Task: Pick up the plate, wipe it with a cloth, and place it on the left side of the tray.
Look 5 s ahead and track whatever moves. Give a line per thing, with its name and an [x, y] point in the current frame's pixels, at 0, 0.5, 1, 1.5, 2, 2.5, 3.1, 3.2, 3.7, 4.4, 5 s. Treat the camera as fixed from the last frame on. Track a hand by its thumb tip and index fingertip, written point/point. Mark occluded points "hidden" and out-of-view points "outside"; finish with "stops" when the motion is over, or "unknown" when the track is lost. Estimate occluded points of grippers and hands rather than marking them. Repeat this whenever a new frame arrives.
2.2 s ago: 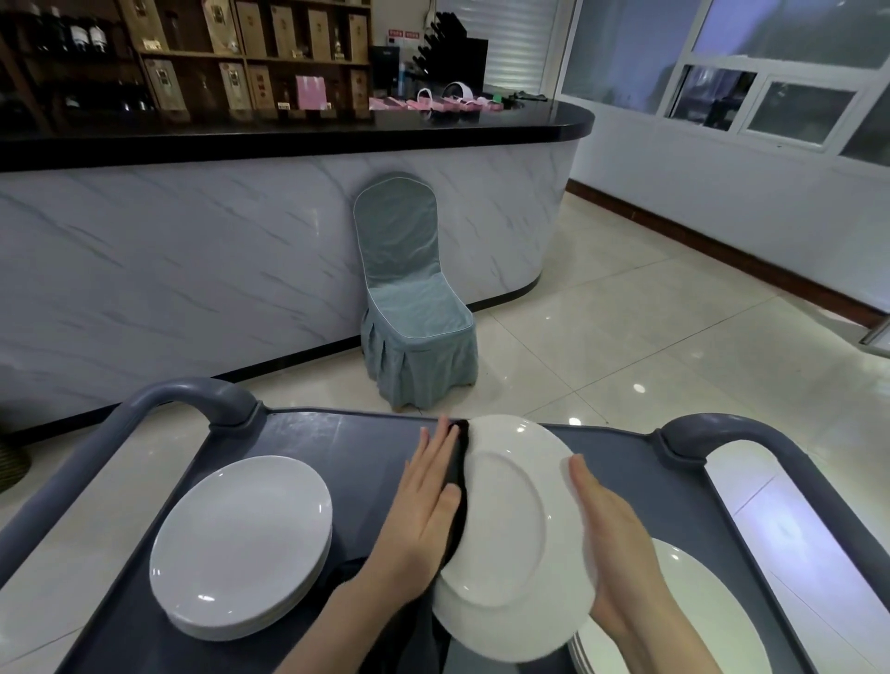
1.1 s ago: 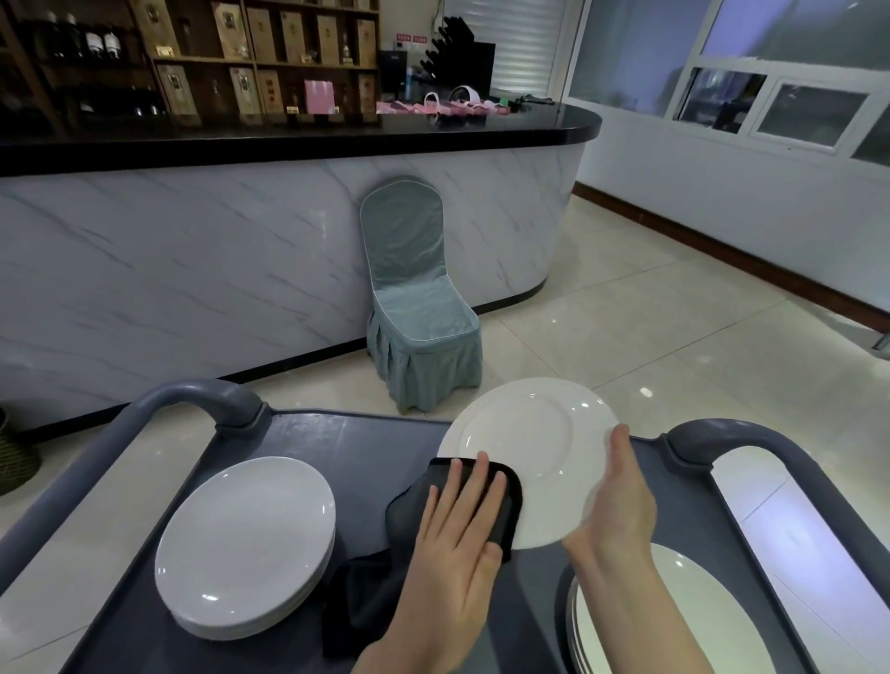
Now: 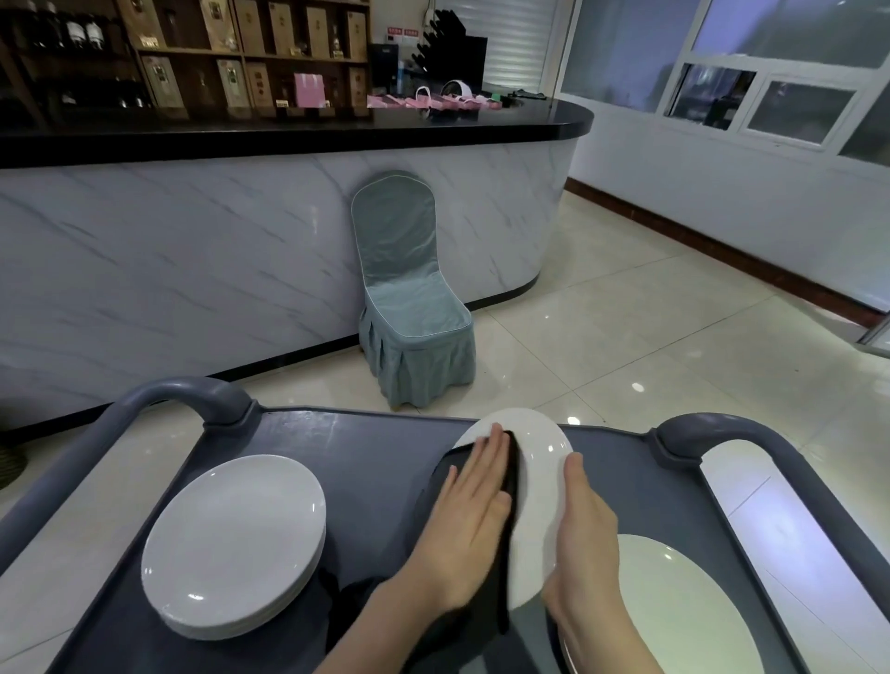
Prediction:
white round plate: [517, 507] [520, 506] [512, 506] [428, 489] [334, 505] [257, 533] [257, 535] [256, 536] [237, 531] stops
white round plate: [667, 621] [667, 621] [667, 621] [667, 621] [667, 621] [667, 621] [667, 621] [667, 621] [667, 621] [627, 641] [620, 625]
dark cleaning cloth: [452, 556] [450, 561] [428, 561] [405, 594] stops
left hand: [500, 488]/[503, 434] [501, 479]/[502, 426] [494, 505]/[495, 451] [382, 455]/[391, 454] [250, 511]/[247, 480] [148, 552]/[158, 524] [155, 556]/[154, 544] [157, 553]/[147, 535] [408, 519]/[411, 506] [587, 622]/[584, 566] [565, 613]/[558, 558]
right hand: [564, 451]/[527, 467] [569, 451]/[533, 469] [553, 454]/[527, 489] [409, 531]/[395, 490] [395, 505]/[390, 498] [316, 523]/[305, 519] [314, 517]/[309, 501] [312, 514]/[316, 495] [484, 520]/[485, 498] outside/[754, 647] [706, 645]/[699, 617]

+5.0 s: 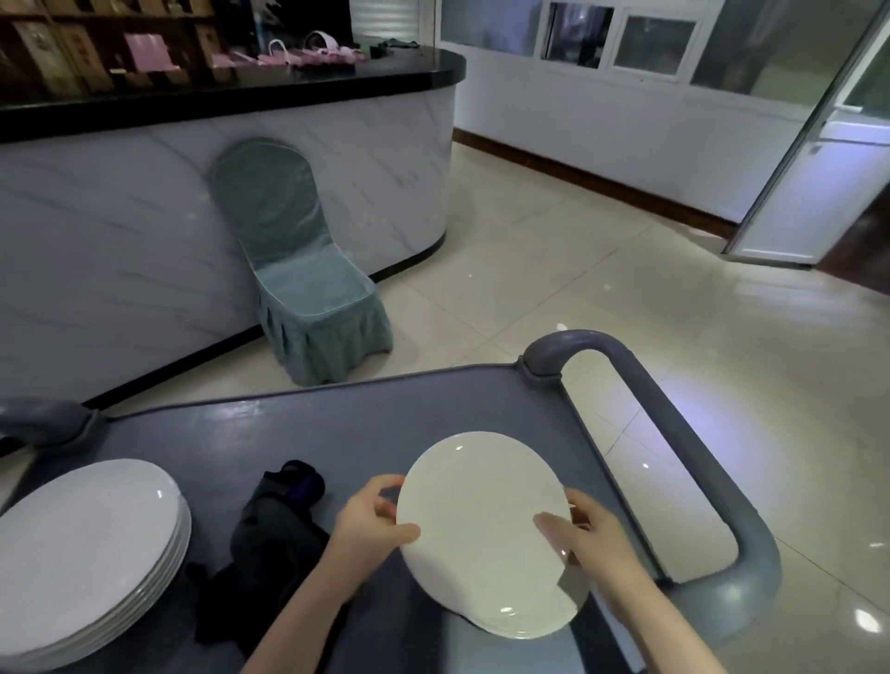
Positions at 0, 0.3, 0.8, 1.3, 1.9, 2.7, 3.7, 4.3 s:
white round plate: [492, 534] [429, 515] [402, 530] [382, 512] [359, 479] [347, 460] [338, 472] [337, 491]
dark cleaning cloth: [267, 563] [267, 563] [266, 572] [292, 555] [294, 541] [293, 531] [269, 515] [252, 521]
left hand: [412, 535]/[412, 489] [321, 507]/[334, 489] [246, 519]/[253, 514] [279, 509]/[282, 497] [347, 560]/[381, 522] [334, 518]/[346, 463] [310, 458]/[301, 400] [308, 456]/[305, 398]
right hand: [542, 528]/[537, 507] [481, 483]/[475, 474] [434, 479]/[422, 499] [411, 462]/[396, 486] [407, 430]/[386, 461] [404, 403]/[377, 435] [382, 405]/[370, 448] [372, 423]/[355, 467]

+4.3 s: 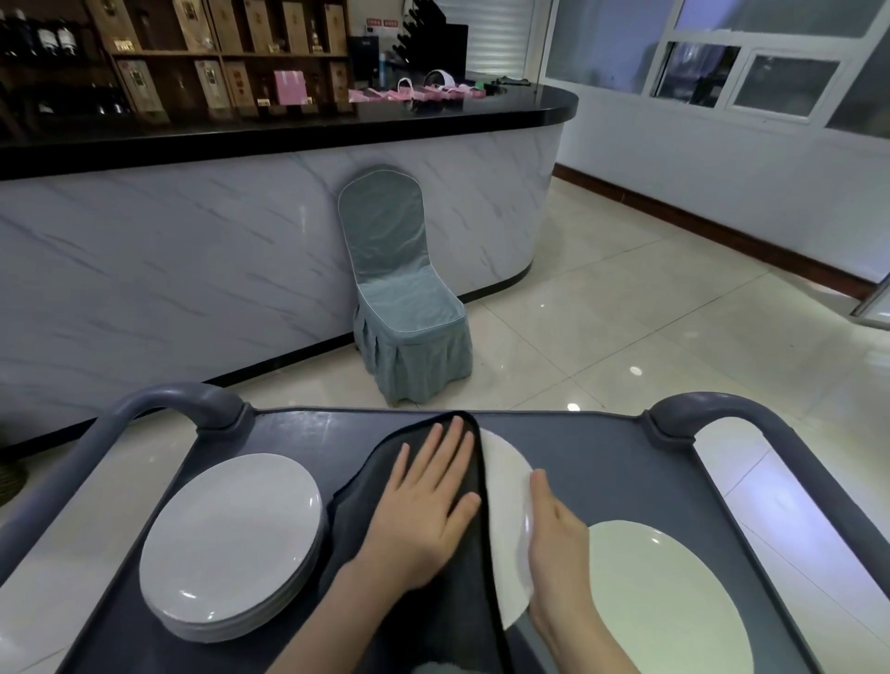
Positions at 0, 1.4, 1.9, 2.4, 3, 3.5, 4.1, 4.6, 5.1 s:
white round plate: [473, 528] [479, 513] [477, 520] [470, 483] [481, 536] [484, 532] [469, 474] [486, 560] [482, 585]
dark cleaning cloth: [417, 549] [390, 550] [392, 543] [371, 546] [376, 565] [384, 570] [412, 554] [396, 567] [389, 584]
left hand: [470, 493]/[467, 433] [402, 450]/[406, 465] [407, 432]/[411, 441] [392, 432]/[396, 448] [411, 463]/[414, 482] [406, 475]/[411, 494] [385, 451]/[399, 459] [454, 471]/[450, 482] [455, 496]/[439, 507]
right hand: [533, 470]/[514, 513] [533, 444]/[517, 452] [513, 437]/[502, 456] [515, 435]/[515, 430] [523, 455]/[535, 494] [532, 452]/[537, 491] [552, 447]/[530, 484] [471, 466]/[498, 500] [465, 484]/[500, 519]

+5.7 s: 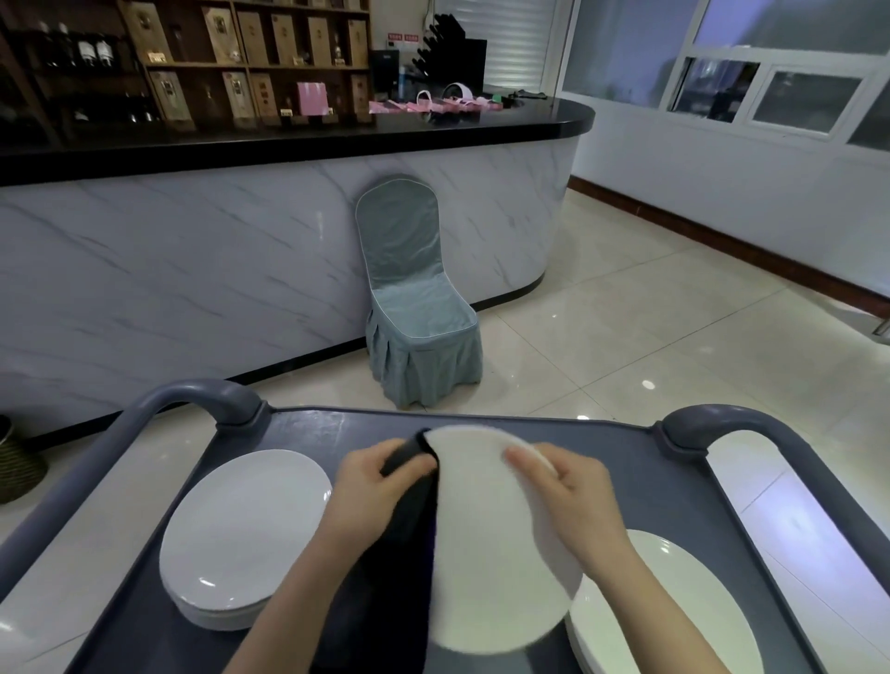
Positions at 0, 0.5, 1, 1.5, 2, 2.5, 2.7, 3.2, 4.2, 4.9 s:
white round plate: [487, 539] [474, 511] [474, 489] [471, 567] [459, 507] [464, 473] [453, 468] [459, 478] [466, 489] [499, 545]
dark cleaning cloth: [392, 556] [378, 550] [405, 566] [386, 547] [361, 548] [411, 562] [403, 551] [365, 545] [415, 518] [425, 537]
left hand: [429, 456]/[427, 469] [407, 442]/[410, 459] [388, 454]/[404, 472] [446, 473]/[440, 484] [391, 444]/[393, 460] [389, 463]/[399, 475] [381, 462]/[391, 469] [377, 430]/[393, 441] [482, 476]/[475, 412] [470, 480]/[485, 420]
right hand: [507, 446]/[533, 489] [517, 448]/[512, 451] [550, 463]/[529, 493] [468, 473]/[500, 500] [511, 455]/[506, 442] [537, 444]/[516, 463] [523, 464]/[511, 455] [466, 545]/[437, 511] [491, 444]/[456, 447] [541, 458]/[506, 463]

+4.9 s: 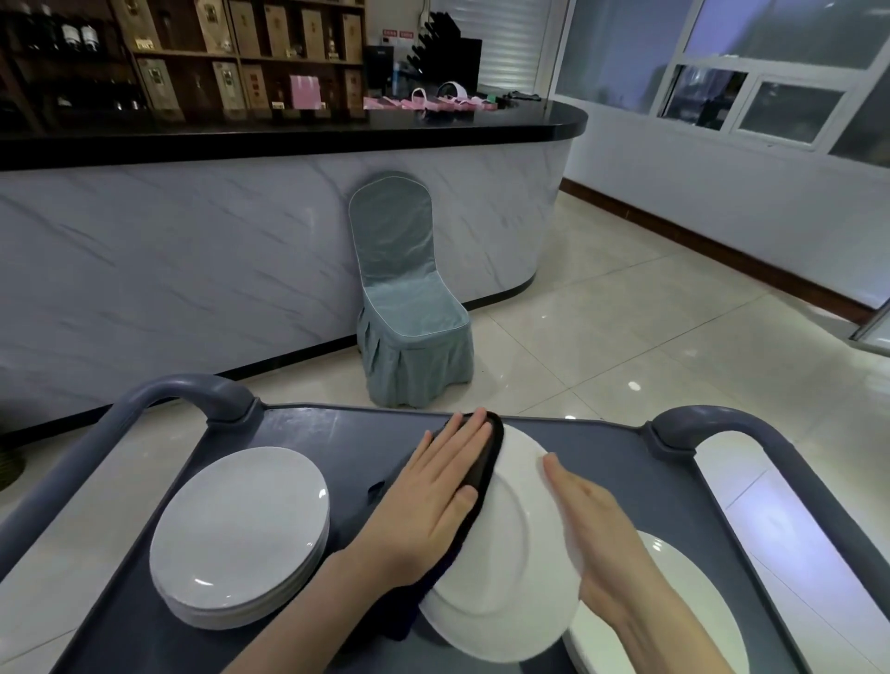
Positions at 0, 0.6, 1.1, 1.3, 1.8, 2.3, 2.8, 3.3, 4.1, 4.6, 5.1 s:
white round plate: [498, 542] [496, 513] [502, 453] [498, 452] [477, 523] [487, 503] [487, 511] [488, 508] [356, 506] [275, 515] [252, 525]
dark cleaning cloth: [424, 535] [411, 538] [389, 557] [402, 548] [423, 527] [419, 530] [408, 536] [400, 535] [385, 572] stops
left hand: [469, 478]/[484, 419] [437, 485]/[435, 419] [449, 534]/[443, 468] [482, 560]/[491, 482] [477, 442]/[487, 395] [475, 467]/[477, 412] [463, 491]/[472, 438] [466, 484]/[466, 434] [301, 498]/[308, 476] [186, 524]/[182, 504] [158, 546]/[162, 518]
right hand: [540, 456]/[505, 462] [556, 425]/[522, 438] [575, 410]/[548, 417] [567, 410]/[536, 418] [501, 451]/[470, 450] [523, 445]/[490, 455] [529, 453]/[497, 469] [533, 452]/[505, 480] [352, 534]/[348, 486] [345, 517]/[339, 486] [320, 520]/[315, 489]

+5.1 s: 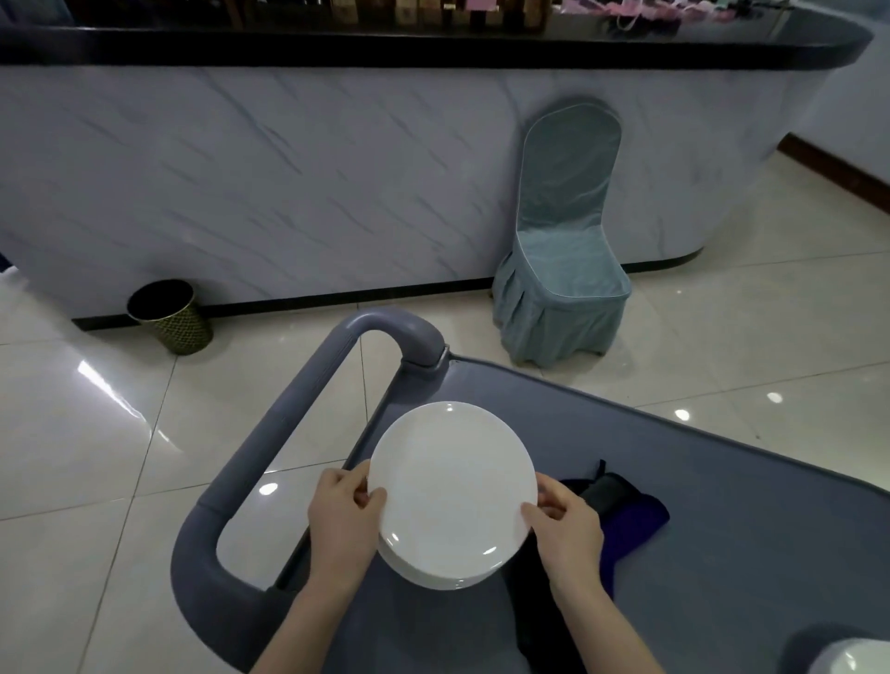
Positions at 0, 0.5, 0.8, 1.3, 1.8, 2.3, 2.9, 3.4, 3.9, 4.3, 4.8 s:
white round plate: [862, 661] [862, 661] [862, 661] outside outside [781, 668] [715, 637] [669, 596] [689, 570] [692, 565] [692, 556]
dark cleaning cloth: [577, 563] [577, 563] [577, 563] [577, 563] [577, 563] [577, 563] [591, 579] [750, 641] [713, 614] [734, 615] [737, 615]
left hand: [376, 489]/[378, 460] [425, 481]/[421, 449] [661, 566]/[664, 557] outside outside [788, 631]/[802, 605] [606, 539]/[603, 521] outside outside/[775, 590] [790, 631]/[787, 541] [784, 572]/[787, 498]
right hand: [527, 511]/[523, 475] [579, 509]/[575, 487] [781, 627]/[774, 600] outside outside outside [880, 659]/[851, 658] [827, 614]/[786, 631] [865, 601]/[825, 601] outside/[849, 601] outside/[846, 588]

